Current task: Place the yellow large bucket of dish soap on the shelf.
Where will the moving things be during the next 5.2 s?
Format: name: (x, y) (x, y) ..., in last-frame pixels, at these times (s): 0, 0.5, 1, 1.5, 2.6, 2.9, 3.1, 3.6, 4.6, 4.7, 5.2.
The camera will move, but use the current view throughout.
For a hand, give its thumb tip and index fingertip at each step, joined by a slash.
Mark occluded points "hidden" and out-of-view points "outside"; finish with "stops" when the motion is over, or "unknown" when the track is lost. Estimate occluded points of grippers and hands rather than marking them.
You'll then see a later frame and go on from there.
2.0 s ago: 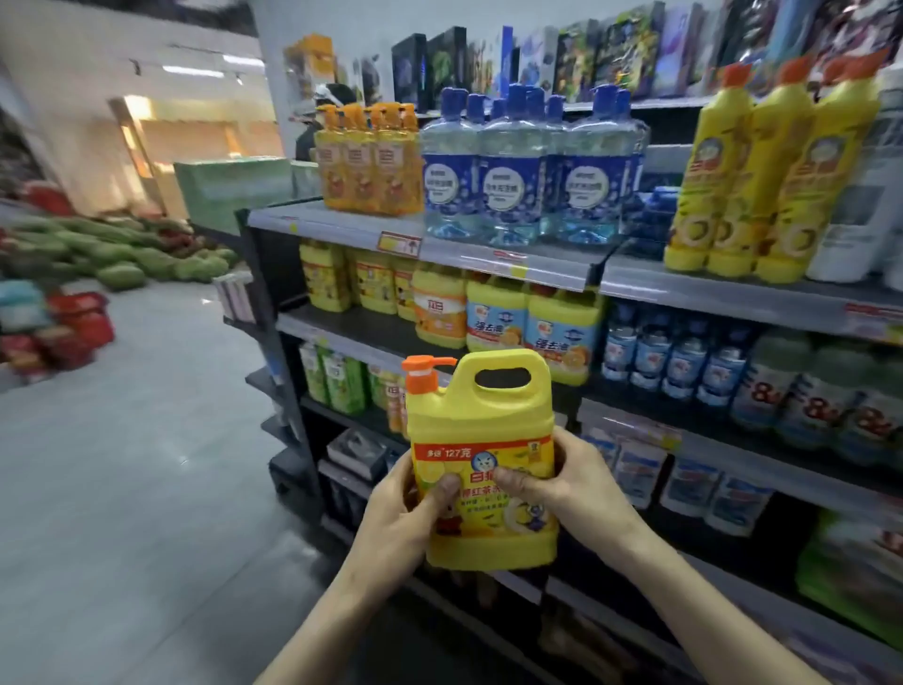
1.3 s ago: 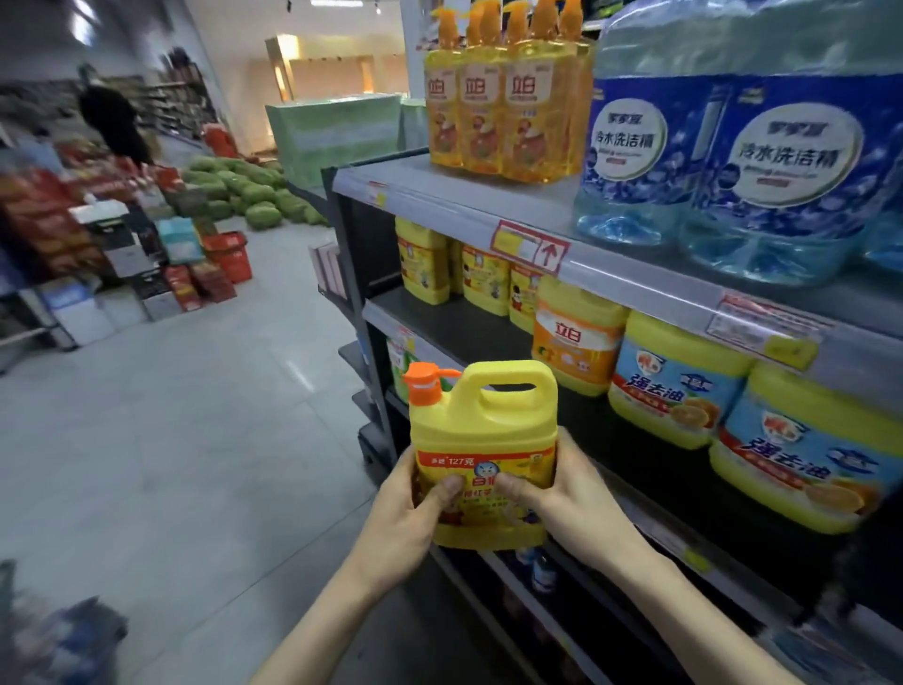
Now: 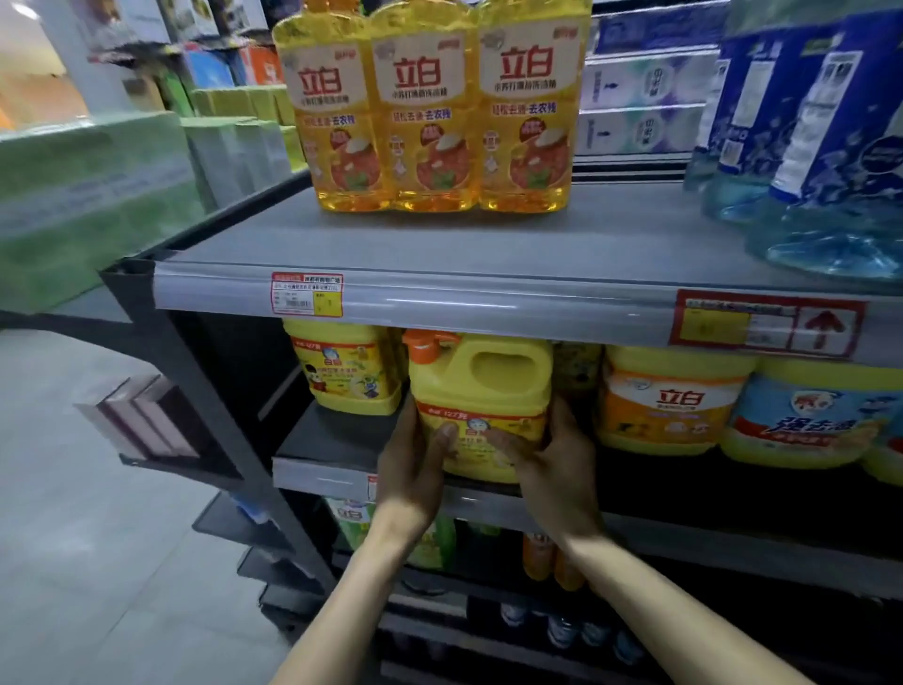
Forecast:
yellow dish soap jug with orange pump: (480, 407) (480, 405) (462, 391) (436, 370) (438, 366) (444, 368) (444, 368) hidden hidden hidden hidden
left hand: (449, 420)/(430, 383) (423, 481)/(432, 428) (433, 464)/(415, 409) (415, 432)/(395, 384) (429, 444)/(419, 413) (503, 477)/(505, 440) (618, 533)/(604, 503) outside outside unknown
right hand: (489, 428)/(522, 389) (506, 501)/(534, 435) (478, 475)/(515, 405) (444, 448)/(473, 382) (475, 471)/(491, 407) (545, 512)/(547, 461) (675, 569)/(665, 523) outside unknown

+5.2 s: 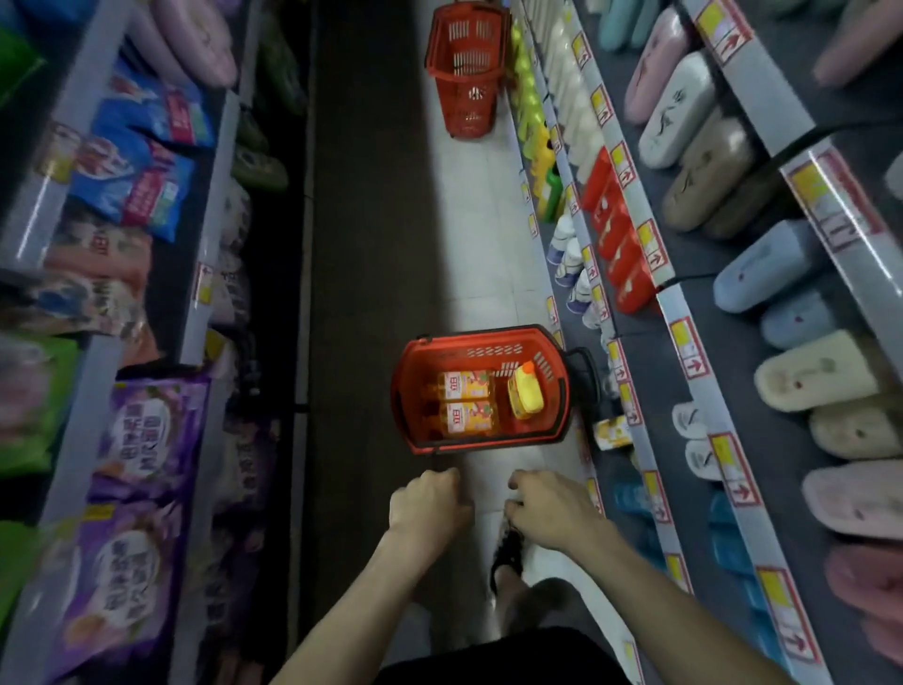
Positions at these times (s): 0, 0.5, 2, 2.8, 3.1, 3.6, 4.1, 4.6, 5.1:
yellow dish soap jug with orange pump: (525, 391) (525, 391) (522, 383) (526, 382) (525, 359) (510, 302) (499, 254) (488, 98) (392, 87)
left hand: (464, 500)/(457, 490) (483, 414)/(477, 409) (533, 402)/(531, 407) (529, 399)/(528, 402) (527, 372)/(532, 375) (520, 315)/(525, 327) (474, 275)/(458, 242) (476, 111)/(460, 50) (387, 33)/(346, 33)
right hand: (510, 497)/(515, 484) (521, 405)/(526, 405) (523, 394)/(528, 396) (520, 382)/(528, 388) (521, 357)/(529, 365) (514, 306)/(522, 314) (492, 233)/(524, 236) outside outside

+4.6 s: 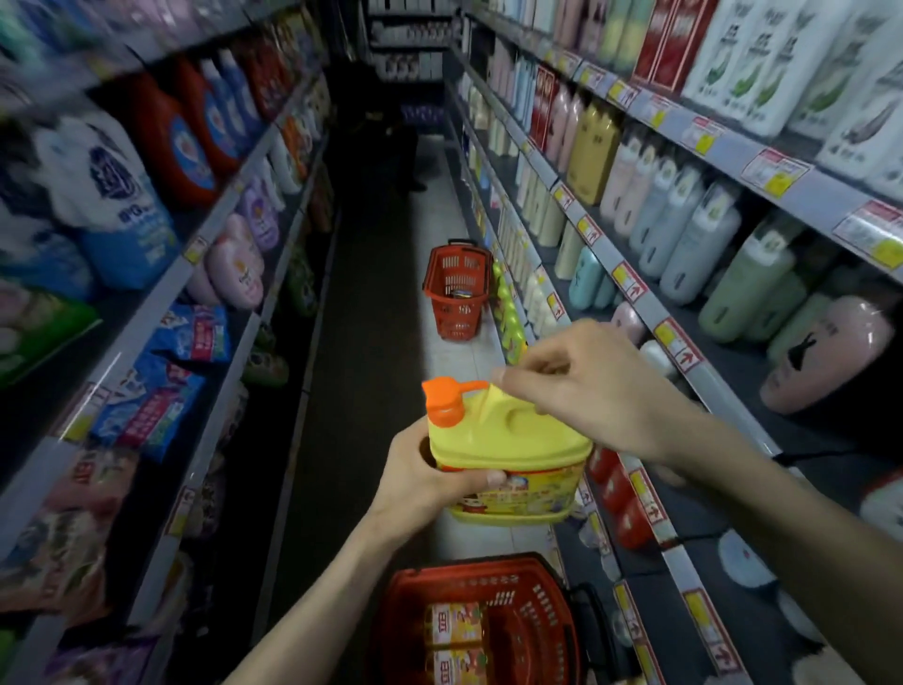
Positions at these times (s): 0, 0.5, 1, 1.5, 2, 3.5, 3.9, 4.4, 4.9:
yellow dish soap jug with orange pump: (508, 452) (437, 444) (320, 662) hidden hidden hidden hidden hidden hidden
left hand: (499, 469)/(484, 413) (433, 441)/(392, 414) (292, 654)/(238, 641) unknown
right hand: (489, 367)/(529, 412) (450, 385)/(435, 342) (340, 628)/(287, 562) outside unknown

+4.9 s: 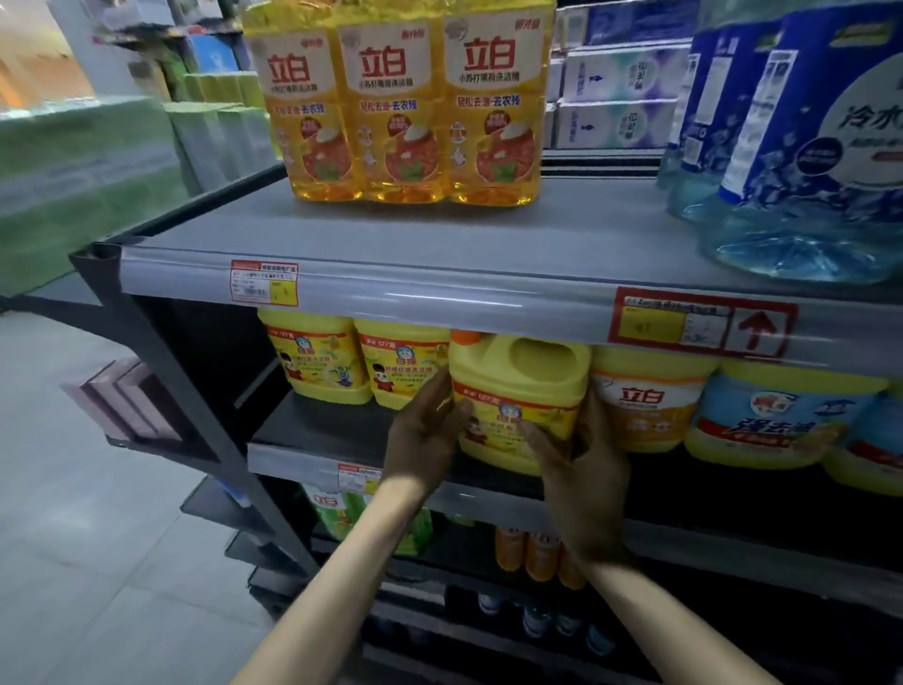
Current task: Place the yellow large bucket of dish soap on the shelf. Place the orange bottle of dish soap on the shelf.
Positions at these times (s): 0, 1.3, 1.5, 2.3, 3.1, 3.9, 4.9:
yellow dish soap jug with orange pump: (518, 400) (493, 380) (493, 381) (495, 375) (495, 375) hidden hidden
left hand: (463, 407)/(455, 368) (473, 440)/(466, 378) (467, 443)/(464, 380) (474, 453)/(469, 399) (577, 675)/(570, 645) outside unknown
right hand: (524, 423)/(581, 375) (501, 437)/(558, 375) (497, 445)/(544, 387) (505, 467)/(533, 421) outside/(649, 684) outside unknown

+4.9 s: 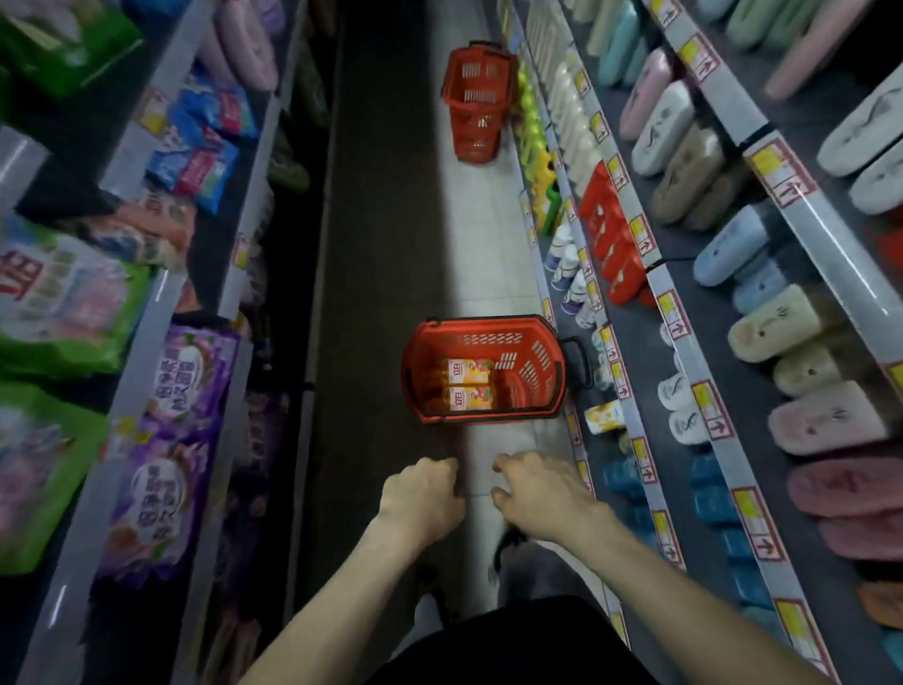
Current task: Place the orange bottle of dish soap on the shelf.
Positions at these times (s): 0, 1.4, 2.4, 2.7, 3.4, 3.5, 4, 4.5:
orange dish soap pump bottle: (467, 398) (467, 398) (468, 397) (469, 400) (477, 384) (478, 376) (469, 319) (443, 250)
left hand: (461, 493)/(455, 480) (447, 367)/(443, 372) (461, 395)/(443, 397) (457, 393)/(447, 396) (464, 374)/(447, 376) (463, 363)/(446, 369) (443, 298)/(428, 317) (409, 234)/(387, 246)
right hand: (493, 486)/(502, 469) (471, 349)/(474, 346) (483, 402)/(490, 404) (480, 401)/(485, 405) (490, 390)/(500, 388) (489, 380)/(504, 381) (484, 309)/(505, 314) (464, 241)/(483, 236)

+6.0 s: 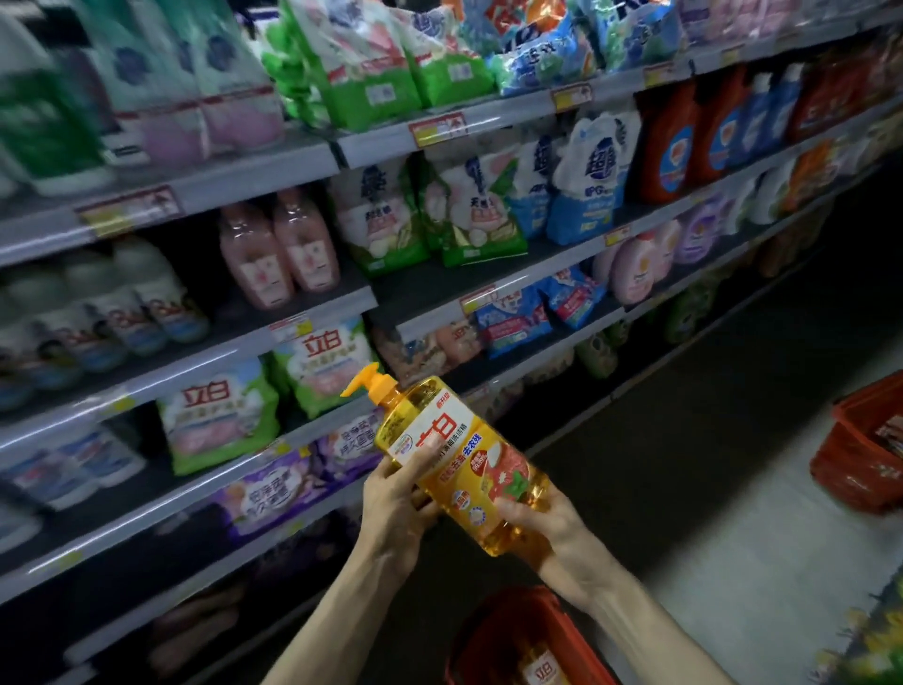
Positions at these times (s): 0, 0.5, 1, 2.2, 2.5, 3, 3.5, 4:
orange dish soap pump bottle: (460, 463) (253, 560) outside outside hidden hidden hidden hidden
left hand: (442, 443)/(434, 440) (216, 550)/(238, 522) outside outside unknown
right hand: (488, 513)/(491, 468) (252, 575)/(286, 512) outside outside unknown

